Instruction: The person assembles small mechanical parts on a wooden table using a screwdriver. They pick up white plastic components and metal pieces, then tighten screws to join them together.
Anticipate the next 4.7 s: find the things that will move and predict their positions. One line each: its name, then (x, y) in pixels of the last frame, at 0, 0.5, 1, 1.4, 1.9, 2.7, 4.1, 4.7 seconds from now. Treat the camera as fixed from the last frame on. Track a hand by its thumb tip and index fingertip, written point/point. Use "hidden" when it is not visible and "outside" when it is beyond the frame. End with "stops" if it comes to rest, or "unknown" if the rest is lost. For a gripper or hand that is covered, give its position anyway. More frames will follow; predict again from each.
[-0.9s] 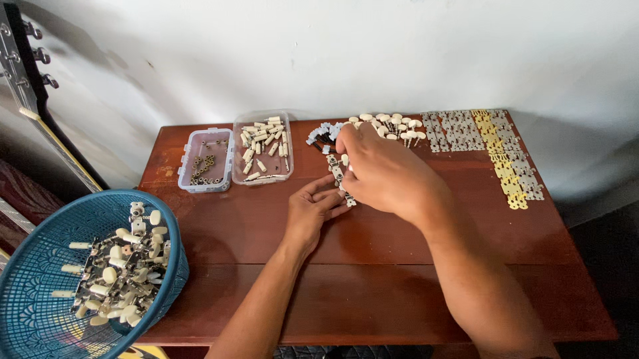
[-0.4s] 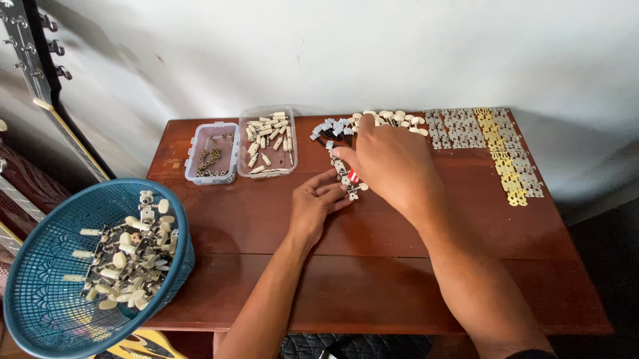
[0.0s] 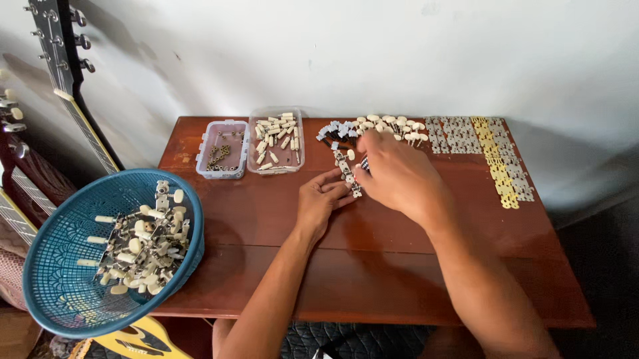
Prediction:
American-flag-handled screwdriver: (364, 165) (361, 174) (363, 165) (362, 172) (365, 166) (372, 181) (391, 222) (375, 228)
metal guitar tuner strip with white knobs: (346, 173) (348, 173) (347, 172) (348, 173) (347, 173) (346, 170) (349, 174) (349, 159)
left hand: (349, 187)/(340, 170) (350, 186)/(341, 170) (350, 187)/(340, 170) (350, 187)/(341, 170) (352, 186)/(341, 169) (350, 183)/(341, 169) (343, 192)/(347, 172) (339, 177)/(345, 167)
right hand: (357, 166)/(367, 151) (359, 156)/(375, 147) (356, 170)/(363, 150) (358, 160)/(377, 152) (362, 175)/(366, 158) (367, 185)/(368, 174) (390, 234)/(390, 212) (363, 174)/(358, 168)

